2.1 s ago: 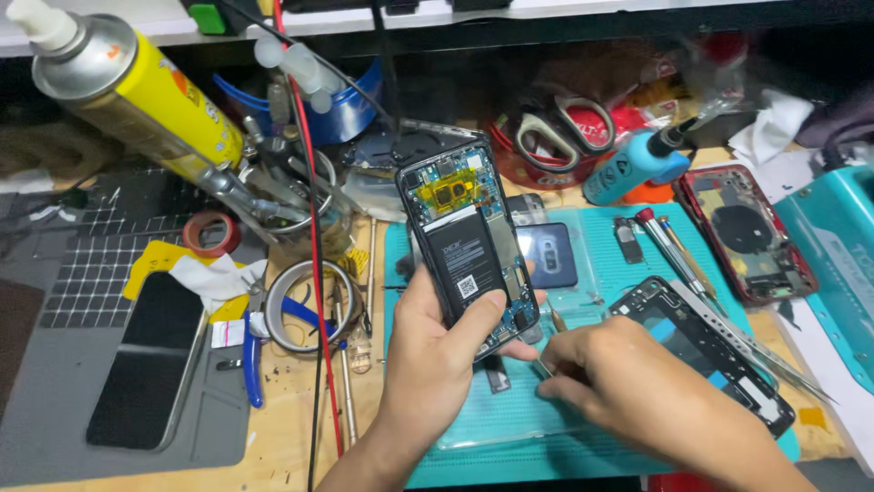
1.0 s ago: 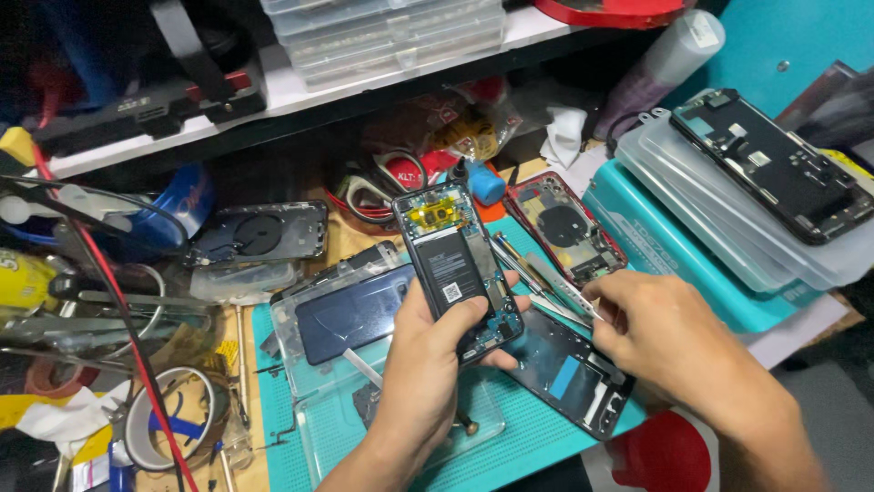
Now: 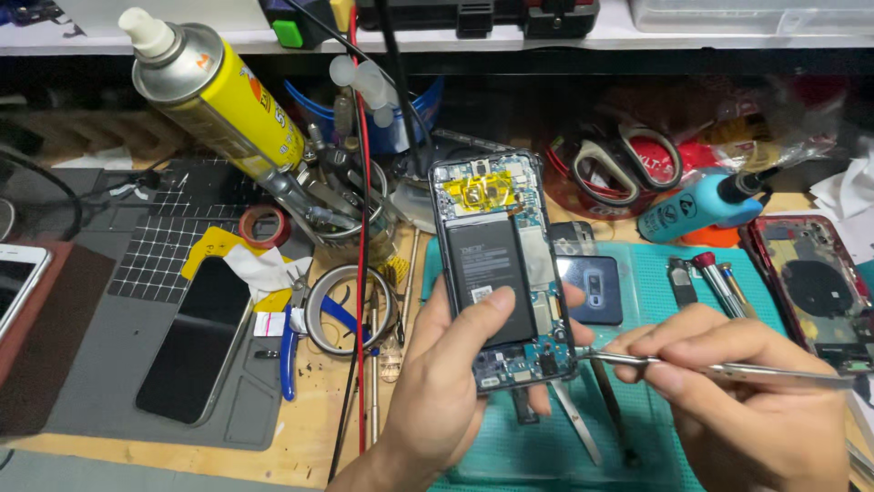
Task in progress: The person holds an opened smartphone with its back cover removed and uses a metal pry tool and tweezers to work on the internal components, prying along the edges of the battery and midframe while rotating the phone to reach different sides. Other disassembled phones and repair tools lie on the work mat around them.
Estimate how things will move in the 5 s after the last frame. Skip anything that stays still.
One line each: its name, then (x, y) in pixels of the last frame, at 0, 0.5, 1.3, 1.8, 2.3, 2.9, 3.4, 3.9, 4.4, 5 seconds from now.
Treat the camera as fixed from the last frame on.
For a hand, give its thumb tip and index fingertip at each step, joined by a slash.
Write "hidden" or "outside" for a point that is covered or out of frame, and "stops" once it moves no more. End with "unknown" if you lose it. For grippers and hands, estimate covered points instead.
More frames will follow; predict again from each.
opened smartphone with exposed battery: (501, 271) (507, 277) (532, 287) (514, 268) (516, 275) (522, 274) (476, 268) (451, 282) (467, 270) (477, 275)
curved perforated metal tweezers: (717, 369) (712, 387) (715, 375) (730, 386) (721, 404) (700, 391) (612, 383) (502, 440) stops
slim brass-handled screwdriver: (613, 410) (613, 410) (613, 410) (613, 410) (613, 410) (613, 410) (613, 410) (613, 410) (631, 403) (596, 414)
left hand: (497, 291)/(531, 260) (521, 312)/(551, 272) (548, 332)/(563, 290) (532, 313)/(552, 267) (530, 316)/(568, 265) (489, 282)/(565, 266) (432, 277)/(519, 282) (401, 284)/(479, 258) (410, 266)/(503, 246) (418, 279)/(514, 266)
right hand: (658, 378)/(664, 356) (674, 386)/(694, 377) (669, 378)/(678, 373) (714, 391)/(735, 386) (719, 417)/(750, 403) (685, 404)/(707, 397) (604, 403)/(630, 393) (537, 406)/(552, 389) (616, 407)/(602, 358) (569, 423)/(559, 375)

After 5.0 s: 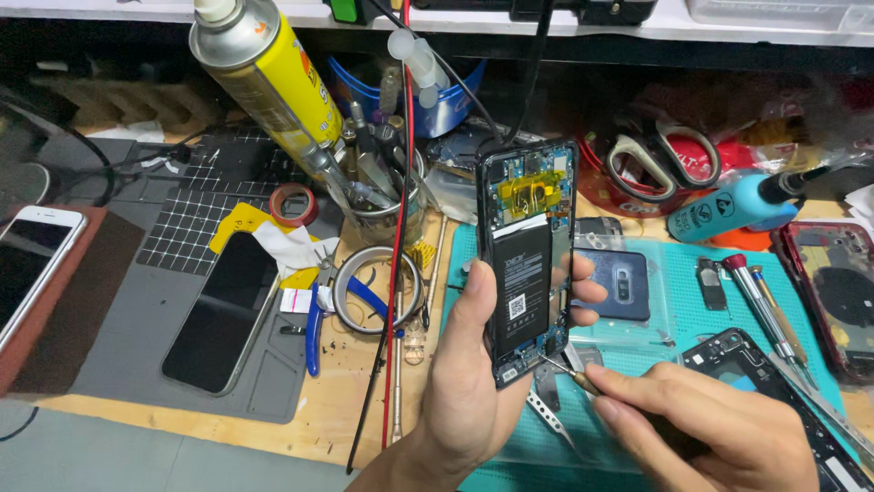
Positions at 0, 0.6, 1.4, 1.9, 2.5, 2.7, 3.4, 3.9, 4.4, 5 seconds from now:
opened smartphone with exposed battery: (527, 262) (621, 287) (536, 240) (508, 255) (495, 257) (511, 258) (586, 257) (559, 252) (542, 243) (533, 237)
slim brass-handled screwdriver: (635, 410) (610, 388) (579, 360) (599, 376) (614, 401) (613, 400) (578, 384) (603, 388) (573, 372) (589, 367)
left hand: (467, 263)/(564, 255) (598, 367)/(599, 240) (503, 312)/(550, 248) (473, 301)/(531, 252) (449, 271)/(533, 243) (465, 278)/(549, 249) (553, 345)/(568, 233) (534, 321)/(545, 222) (521, 317)/(541, 227) (510, 294)/(546, 232)
right hand: (604, 418)/(597, 370) (594, 370)/(590, 381) (588, 361)/(577, 364) (581, 390)/(566, 360) (586, 408)/(571, 365) (590, 415)/(575, 370) (588, 386)/(577, 382) (572, 392)/(569, 363) (587, 379)/(572, 356) (595, 383)/(580, 354)

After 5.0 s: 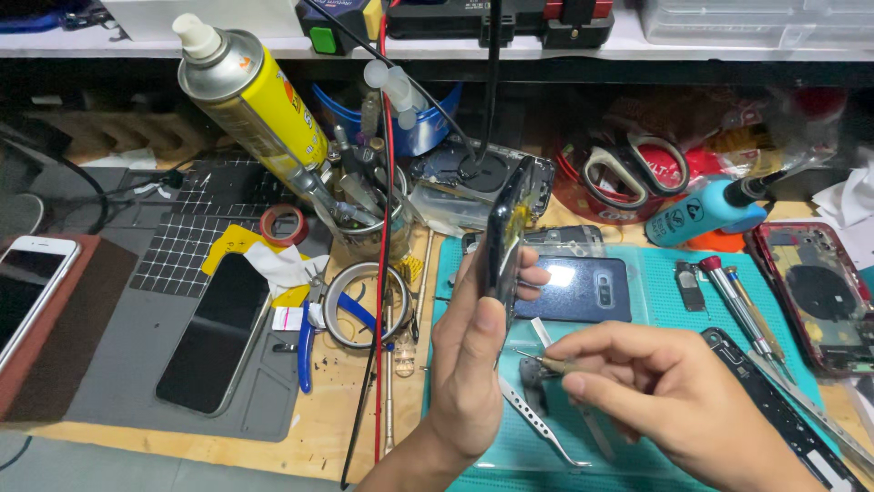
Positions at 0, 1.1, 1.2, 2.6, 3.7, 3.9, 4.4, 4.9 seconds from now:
opened smartphone with exposed battery: (505, 246) (518, 266) (517, 268) (469, 266) (494, 272) (494, 276) (500, 293) (525, 337)
slim brass-handled screwdriver: (567, 369) (568, 365) (564, 364) hidden hidden hidden (641, 337) (670, 333)
left hand: (483, 301)/(520, 241) (484, 300)/(543, 271) (483, 299)/(542, 271) (432, 275)/(499, 251) (428, 254)/(528, 241) (431, 257)/(531, 240) (440, 260)/(543, 266) (460, 285)/(568, 302)
right hand: (578, 386)/(563, 358) (527, 377)/(534, 366) (529, 381)/(536, 367) (579, 403)/(548, 369) (626, 342)/(607, 291) (646, 338)/(623, 287) (622, 344)/(615, 307) (655, 332)/(648, 293)

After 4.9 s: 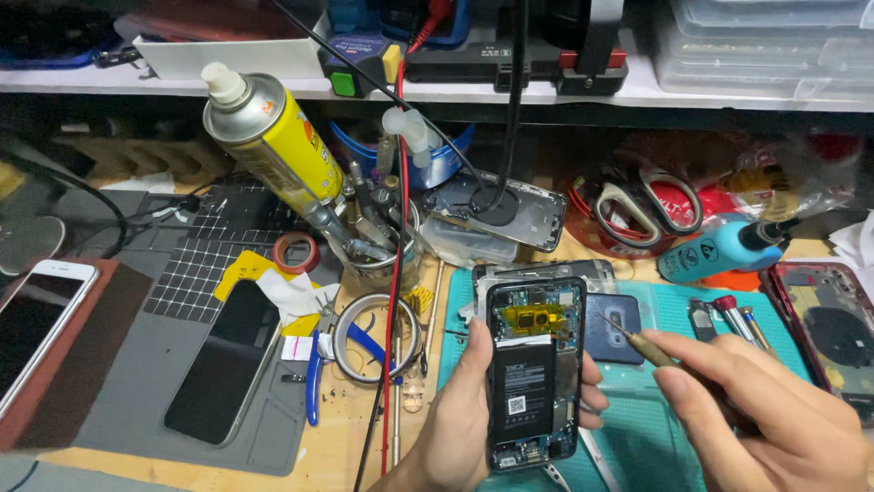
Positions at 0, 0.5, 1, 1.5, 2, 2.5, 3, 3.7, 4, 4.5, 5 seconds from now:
opened smartphone with exposed battery: (534, 374) (551, 400) (557, 405) (558, 412) (561, 419) (569, 420) (563, 369) (579, 326) (582, 325) (575, 317) (562, 325)
slim brass-handled screwdriver: (683, 376) (695, 386) (682, 389) (674, 397) (667, 404) (669, 413) (676, 406) (648, 344) (638, 334) (665, 361) (659, 366)
left hand: (468, 318)/(577, 339) (484, 332)/(596, 361) (503, 346)/(599, 368) (497, 354)/(603, 380) (513, 369)/(598, 389) (519, 378)/(599, 401) (548, 398)/(565, 308) (584, 358)/(575, 263) (583, 352)/(580, 263) (571, 346)/(574, 263) (551, 344)/(570, 272)
right hand: (667, 374)/(659, 333) (674, 382)/(669, 345) (665, 395)/(661, 347) (661, 402)/(650, 354) (664, 410)/(652, 362) (669, 417)/(658, 370) (656, 411)/(648, 373) (649, 354)/(637, 326) (661, 340)/(638, 330) (642, 371)/(633, 332) (647, 367)/(630, 340)

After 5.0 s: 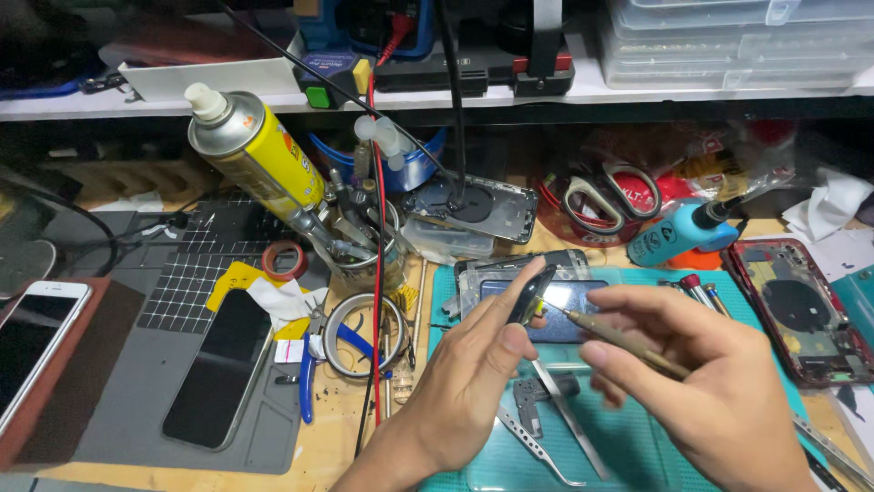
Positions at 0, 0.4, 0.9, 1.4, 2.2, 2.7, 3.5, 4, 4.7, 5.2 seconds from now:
opened smartphone with exposed battery: (529, 307) (524, 312) (512, 336) (513, 362) (486, 351) (489, 351) (504, 387) (514, 393) (504, 347) (503, 357)
slim brass-handled screwdriver: (625, 343) (624, 349) (618, 364) (646, 373) hidden hidden (575, 366) (578, 359) (602, 357) (577, 359)
left hand: (517, 324)/(536, 260) (513, 327)/(540, 275) (526, 331)/(532, 330) (513, 329)/(540, 346) (437, 272)/(529, 314) (435, 272)/(527, 303) (474, 297)/(537, 271) (485, 309)/(558, 294) (528, 345)/(503, 265) (518, 398)/(515, 265)
right hand: (613, 344)/(598, 321) (600, 356)/(592, 323) (600, 361)/(587, 334) (618, 382)/(605, 342) (599, 419)/(576, 379) (584, 425)/(569, 400) (575, 382)/(557, 336) (570, 371)/(563, 335) (577, 368)/(571, 347) (587, 367)/(571, 342)

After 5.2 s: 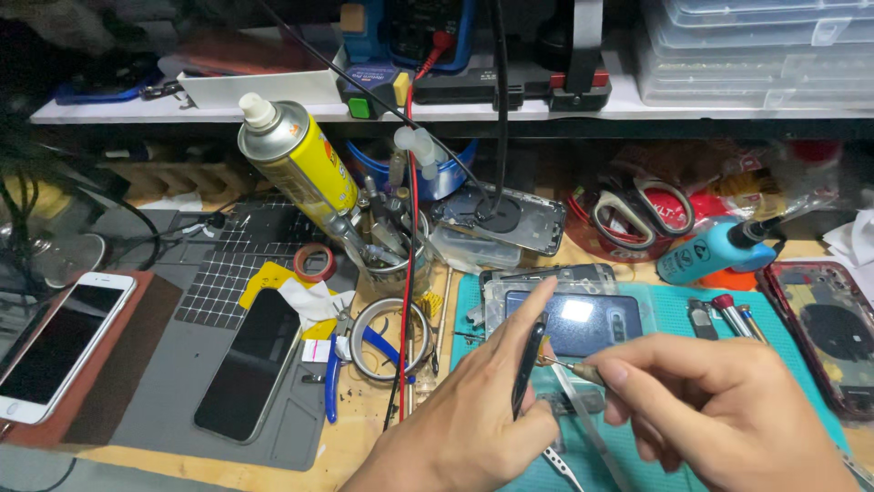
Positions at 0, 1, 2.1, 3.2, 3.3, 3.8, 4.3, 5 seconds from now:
opened smartphone with exposed battery: (527, 369) (532, 375) (472, 386) (485, 403) (490, 412) (473, 399) (527, 351) (529, 352)
slim brass-handled screwdriver: (601, 376) (616, 367) (646, 390) (633, 401) (635, 400) (650, 368) (598, 340) (579, 335)
left hand: (541, 411)/(541, 278) (544, 394)/(547, 270) (481, 370)/(524, 310) (517, 407)/(544, 402) (517, 419)/(553, 410) (509, 390)/(540, 373) (490, 262)/(552, 246) (486, 260)/(565, 247)
right hand: (612, 384)/(595, 358) (634, 373)/(615, 351) (627, 402)/(615, 376) (613, 408)/(587, 387) (610, 409)/(600, 400) (633, 371)/(625, 364) (590, 351)/(574, 316) (569, 346)/(561, 323)

